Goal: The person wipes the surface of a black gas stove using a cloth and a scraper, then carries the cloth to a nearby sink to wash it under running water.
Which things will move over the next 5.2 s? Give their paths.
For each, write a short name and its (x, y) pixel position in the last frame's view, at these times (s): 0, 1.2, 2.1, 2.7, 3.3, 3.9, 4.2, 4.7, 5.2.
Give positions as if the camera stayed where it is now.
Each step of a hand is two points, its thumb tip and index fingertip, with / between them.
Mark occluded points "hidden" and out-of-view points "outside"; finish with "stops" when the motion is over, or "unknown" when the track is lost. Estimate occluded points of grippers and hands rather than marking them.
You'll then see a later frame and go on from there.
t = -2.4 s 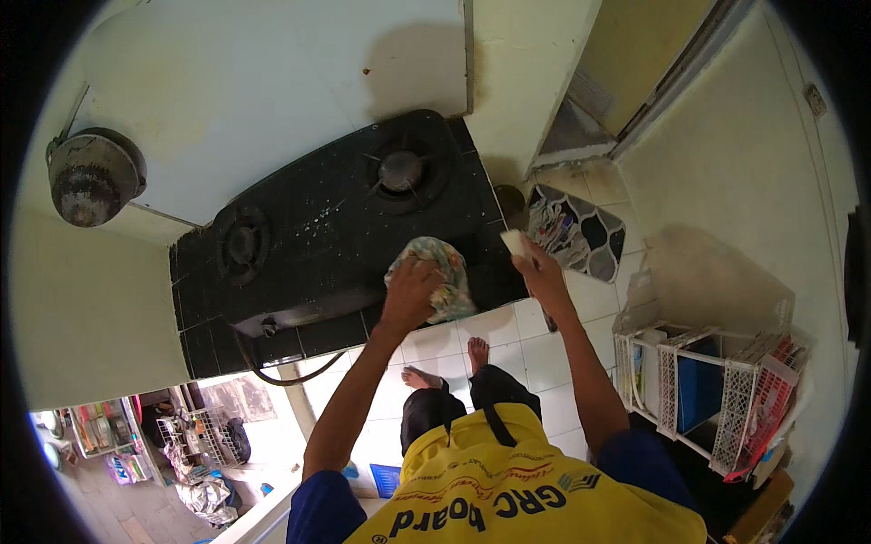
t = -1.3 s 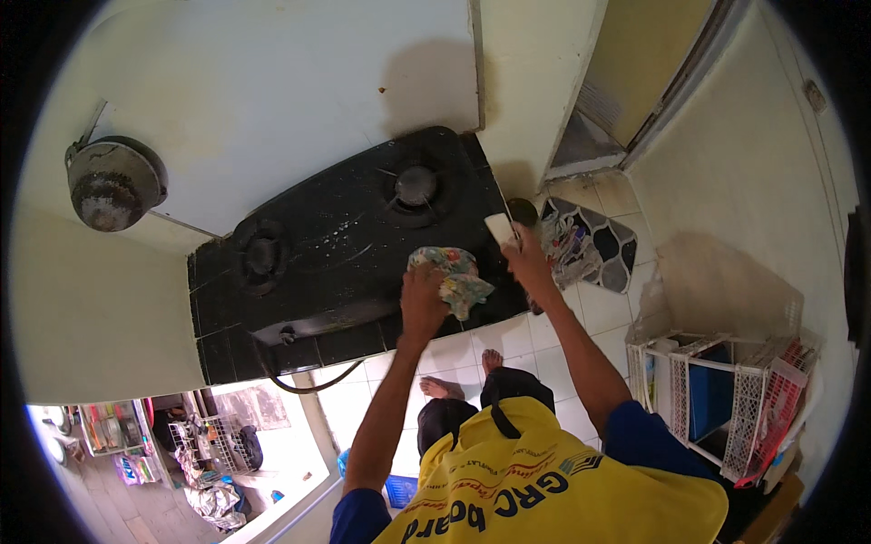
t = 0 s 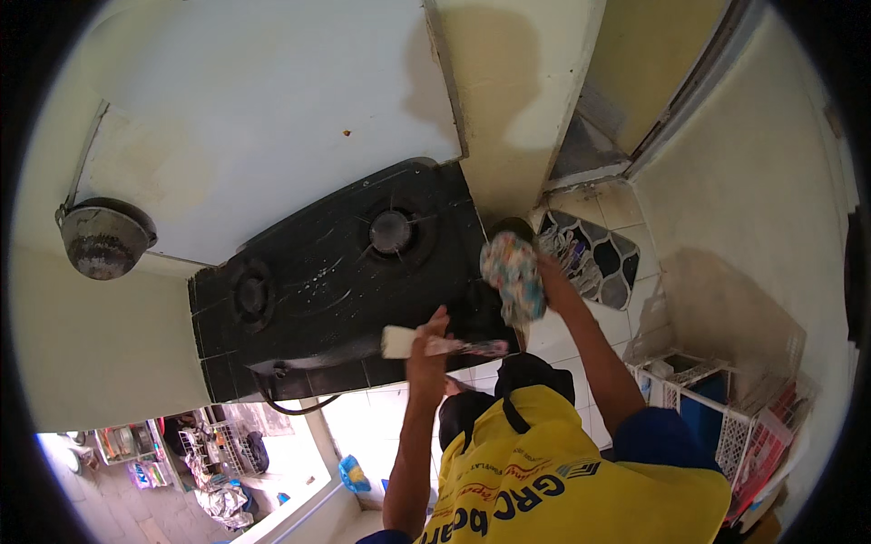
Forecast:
multicolored patterned cloth: (512, 275) (518, 344) (396, 292) (397, 302) (398, 300) (397, 303) (396, 304) (399, 298) (389, 384)
metal scraper with patterned handle: (433, 345) (403, 345) (358, 322) (487, 261) (472, 232) (475, 240) (476, 240) (504, 336) (513, 342)
left hand: (439, 334)/(444, 321) (397, 325)/(411, 327) (343, 315)/(368, 284) (387, 309)/(377, 292) (387, 308)/(379, 291) (391, 311)/(379, 295) (393, 308)/(375, 292) (409, 318)/(386, 290) (397, 404)/(374, 387)
right hand: (523, 268)/(516, 254) (533, 347)/(523, 334) (395, 332)/(386, 313) (482, 256)/(478, 265) (464, 224)/(462, 234) (470, 235)/(467, 245) (471, 234)/(469, 244) (500, 340)/(499, 351) (506, 343)/(504, 352)

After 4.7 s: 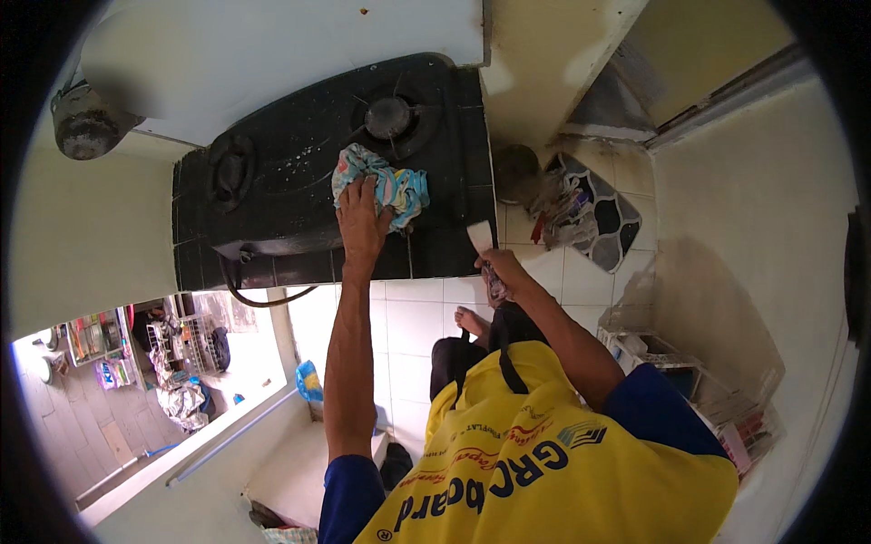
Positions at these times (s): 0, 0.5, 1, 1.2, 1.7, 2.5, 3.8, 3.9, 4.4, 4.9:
multicolored patterned cloth: (382, 188) (352, 279) (419, 345) (431, 324) (485, 274) (448, 296) (475, 168) (483, 210) (414, 274) (325, 196)
metal scraper with patterned handle: (486, 257) (494, 266) (393, 318) (414, 320) (414, 314) (374, 360) (405, 380) (401, 386) (376, 409) (390, 429)
left hand: (390, 211)/(371, 177) (357, 303)/(335, 279) (394, 328)/(409, 309) (401, 313)/(422, 301) (396, 314)/(411, 301) (362, 354)/(372, 348) (402, 374)/(404, 370) (398, 380)/(401, 376) (373, 406)/(376, 403) (383, 421)/(385, 420)
right hand: (481, 260)/(477, 272) (486, 265)/(482, 274) (402, 330)/(407, 314) (427, 330)/(421, 312) (492, 260)/(501, 235) (456, 301)/(456, 272) (474, 175)/(473, 145) (476, 217)/(477, 191) (412, 267)/(410, 239) (317, 218)/(302, 200)

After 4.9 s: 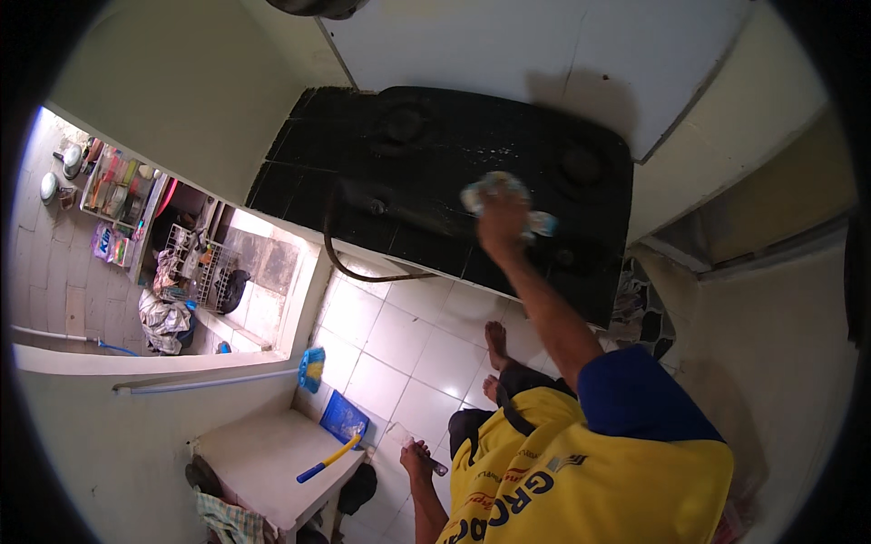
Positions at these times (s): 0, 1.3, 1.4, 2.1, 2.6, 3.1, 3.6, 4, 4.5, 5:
multicolored patterned cloth: (501, 199) (509, 214) (504, 212) (376, 181) (365, 245) (463, 277) (465, 282) (466, 282) (466, 281) (434, 271)
metal scraper with patterned handle: (415, 449) (362, 375) (361, 378) (358, 390) (350, 397) (388, 258) (378, 245) (378, 256) (370, 256) (363, 274)
left hand: (411, 439)/(412, 438) (365, 368)/(367, 371) (364, 375)/(366, 375) (360, 387)/(363, 386) (351, 392)/(357, 394) (385, 250)/(394, 249) (375, 238)/(382, 236) (375, 251)/(379, 246) (365, 249)/(372, 250) (356, 260)/(364, 262)
right hand: (481, 214)/(477, 191) (497, 228)/(489, 198) (501, 226)/(493, 196) (367, 203)/(359, 198) (363, 261)/(353, 255) (472, 275)/(467, 254) (474, 273)/(469, 255) (472, 274)/(469, 256) (469, 273)/(467, 256) (444, 275)/(438, 251)

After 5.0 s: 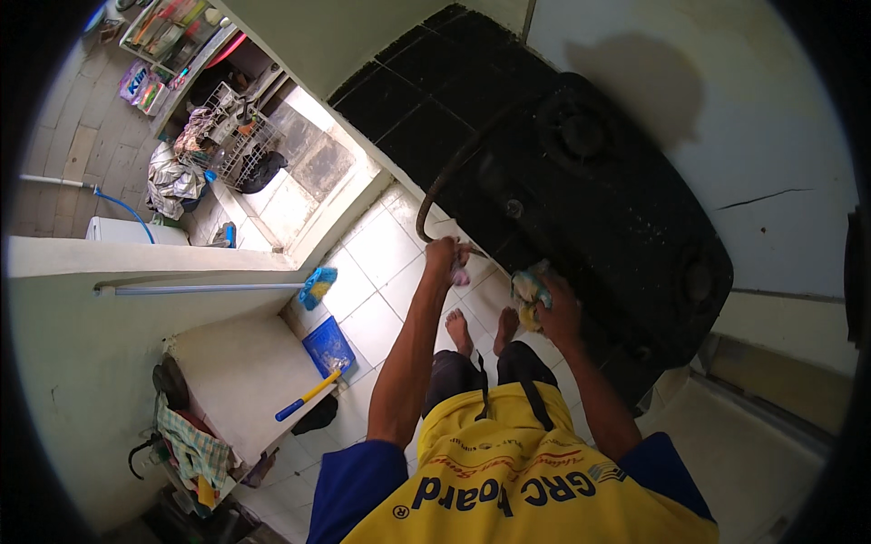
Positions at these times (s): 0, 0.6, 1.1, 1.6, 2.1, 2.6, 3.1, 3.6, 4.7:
multicolored patterned cloth: (531, 294) (431, 230) (475, 100) (473, 68) (407, 104) (402, 65) (455, 12) (411, 49) (339, 115)
metal scraper with patterned handle: (455, 254) (374, 362) (365, 385) (350, 403) (332, 327) (332, 320) (333, 326) (330, 309) (341, 311)
left hand: (453, 235)/(461, 242) (374, 353)/(379, 356) (365, 377)/(369, 380) (355, 398)/(365, 406) (335, 327)/(338, 328) (335, 322)/(345, 336) (337, 335)/(343, 349) (333, 311)/(338, 315) (343, 309)/(346, 314)
right hand: (538, 303)/(545, 276) (438, 223)/(428, 197) (484, 86)/(489, 62) (460, 83)/(472, 59) (413, 92)/(417, 88) (402, 72)/(396, 58) (451, 21)/(455, 11) (413, 50)/(406, 44) (348, 127)/(341, 120)

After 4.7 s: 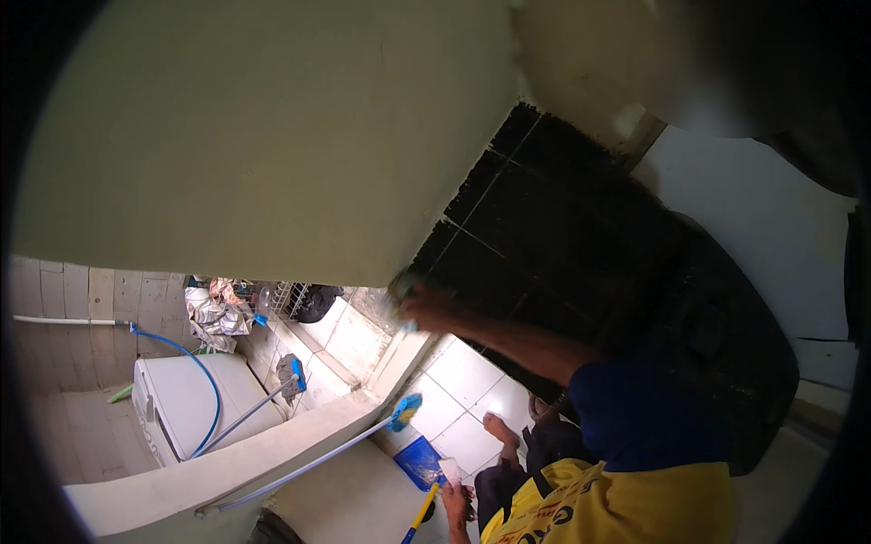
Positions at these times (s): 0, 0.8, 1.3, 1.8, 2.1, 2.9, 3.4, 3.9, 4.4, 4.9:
multicolored patterned cloth: (404, 296) (450, 388) (501, 325) (563, 286) (447, 395) (490, 467) (531, 510) (560, 519) (585, 534) (562, 534)
metal scraper with patterned handle: (455, 481) (437, 476) (445, 480) (441, 474) (439, 471) (455, 490) (478, 510) (494, 510) (479, 507) (479, 507)
left hand: (456, 480)/(459, 483) (439, 478)/(443, 478) (447, 479)/(449, 480) (439, 477)/(443, 478) (441, 482)/(440, 478) (453, 510)/(457, 505) (480, 536)/(485, 533) (495, 536)/(493, 527) outside outside
right hand: (421, 312)/(409, 303) (455, 370)/(435, 356) (516, 335)/(512, 326) (548, 305)/(550, 284) (462, 382)/(456, 364) (497, 458)/(483, 455) (527, 509)/(526, 500) (558, 515)/(558, 509) (589, 530)/(587, 525) (568, 531)/(565, 526)

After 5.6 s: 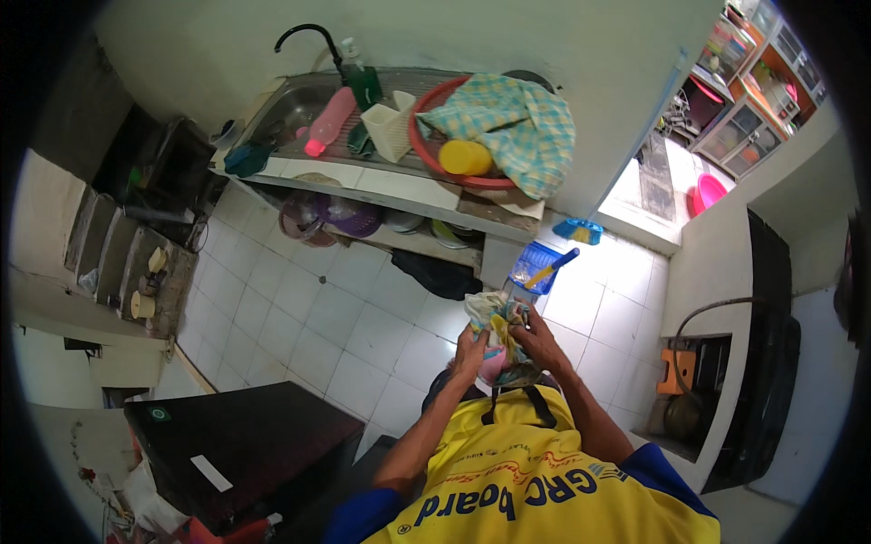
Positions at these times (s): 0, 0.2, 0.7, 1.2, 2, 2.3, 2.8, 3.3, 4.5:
multicolored patterned cloth: (497, 330) (460, 311) (329, 207) (262, 126) (287, 102) (295, 100) (300, 98) (307, 108) (312, 119)
black faucet handle: (342, 67) (342, 67) (342, 67) (342, 67) (369, 76) (371, 77) (369, 75) (364, 73) (355, 70)
left hand: (490, 324)/(492, 320) (448, 296)/(451, 292) (305, 196)/(310, 195) (265, 127)/(268, 128) (287, 96)/(294, 94) (295, 92)/(301, 91) (299, 90)/(305, 89) (307, 101)/(311, 101) (314, 112)/(315, 110)
right hand: (516, 329)/(514, 306) (479, 306)/(477, 285) (327, 206)/(333, 200) (269, 121)/(273, 133) (376, 64)/(376, 81) (378, 69)/(376, 79) (379, 70)/(376, 78) (375, 69)/(375, 78) (372, 70)/(376, 75)

